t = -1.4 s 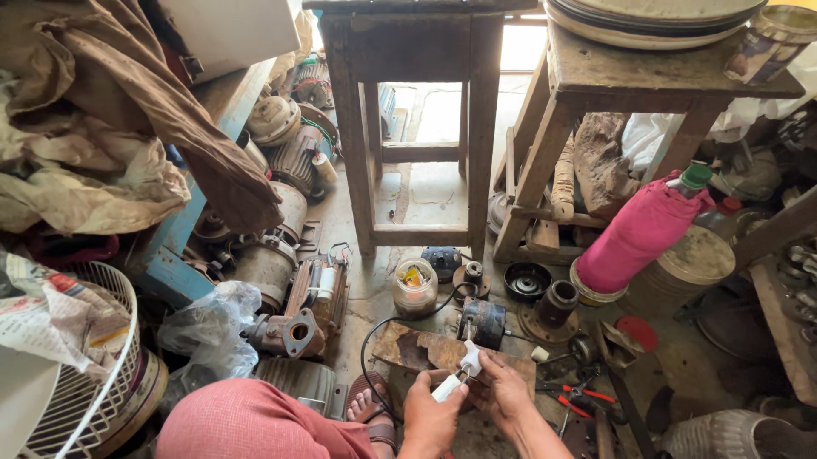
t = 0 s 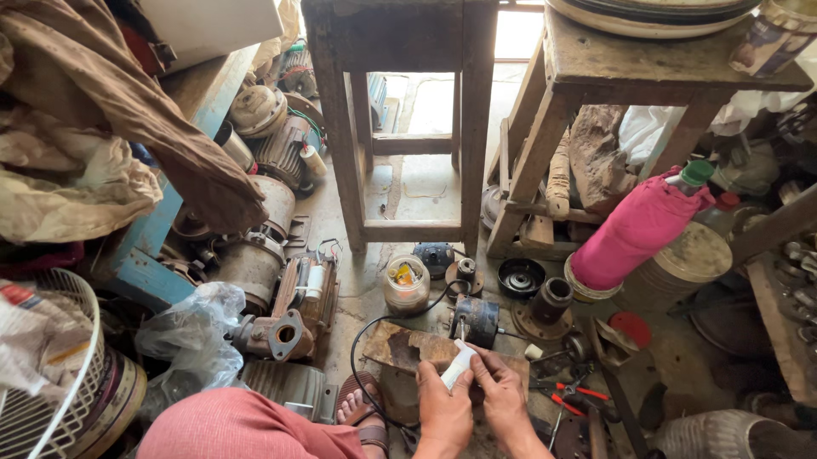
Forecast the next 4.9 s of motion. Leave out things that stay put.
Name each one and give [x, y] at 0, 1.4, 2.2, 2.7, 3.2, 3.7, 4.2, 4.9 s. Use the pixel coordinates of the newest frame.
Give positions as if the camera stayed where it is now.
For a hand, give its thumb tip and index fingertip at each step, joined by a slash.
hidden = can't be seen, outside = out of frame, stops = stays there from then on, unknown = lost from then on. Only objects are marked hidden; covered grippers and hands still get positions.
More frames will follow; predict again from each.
white cylindrical capacitor: [457, 367] [481, 349] [452, 353] [458, 365] [463, 369] [466, 365] [414, 321] [414, 321]
black electrical cable: [354, 351] [354, 351] [354, 351] [354, 351] [354, 351] [354, 351] [354, 351] [399, 387]
left hand: [467, 371]/[445, 368] [444, 328]/[501, 337] [454, 345]/[466, 349] [434, 354]/[454, 345] [450, 355]/[455, 355] [455, 353]/[458, 352] [394, 322]/[375, 327] [475, 388]/[476, 399]
right hand: [475, 359]/[464, 347] [466, 350]/[475, 326] [490, 319]/[458, 304] [484, 347]/[468, 344] [478, 341]/[463, 346] [473, 339]/[465, 340] [435, 436]/[431, 426] [476, 392]/[477, 385]

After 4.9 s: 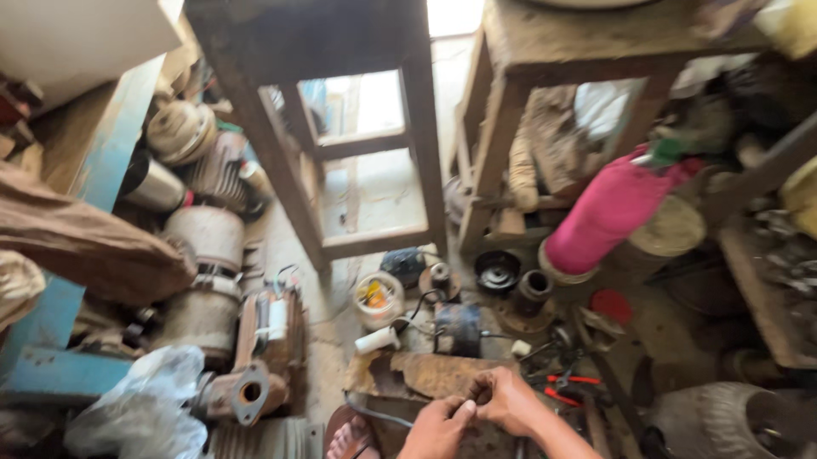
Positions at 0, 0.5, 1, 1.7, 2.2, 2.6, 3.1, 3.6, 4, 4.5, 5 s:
black electrical cable: [389, 418] [413, 454] [423, 451] [403, 427] [416, 347] [409, 316] [411, 316] [415, 343] [419, 345] [419, 339] [415, 348]
large red-handled pliers: hidden hidden hidden hidden hidden hidden hidden [494, 391] [495, 384] [500, 377] [498, 373]
left hand: [471, 407]/[473, 416] [467, 401]/[470, 394] [473, 401]/[471, 395] [476, 420]/[475, 397] [469, 378]/[471, 370] [455, 363]/[465, 354] [466, 370]/[473, 366] [460, 375]/[470, 360] [480, 393]/[476, 378] [488, 398]/[472, 371] [484, 401]/[467, 371]
right hand: [472, 412]/[473, 402] [496, 409]/[495, 390] [524, 371]/[503, 391] [493, 397]/[489, 400] [490, 377]/[486, 381] [479, 433]/[484, 429] outside [516, 410]/[509, 377] [515, 398]/[514, 373] [497, 412]/[503, 409] [519, 433]/[528, 416]

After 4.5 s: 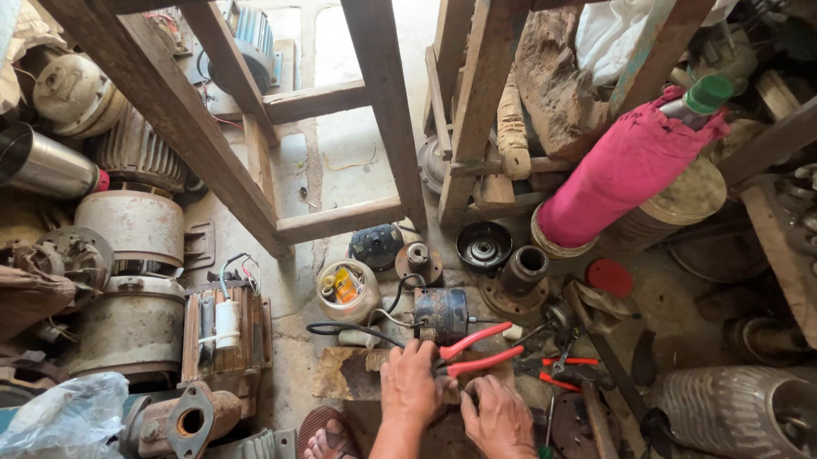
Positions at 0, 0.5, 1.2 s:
black electrical cable: [364, 329] [360, 335] [381, 341]
left hand: [452, 383]/[433, 354] [448, 385]/[428, 354] [456, 398]/[449, 404]
right hand: [462, 395]/[470, 391] [487, 416]/[496, 397] [486, 404]/[490, 394]

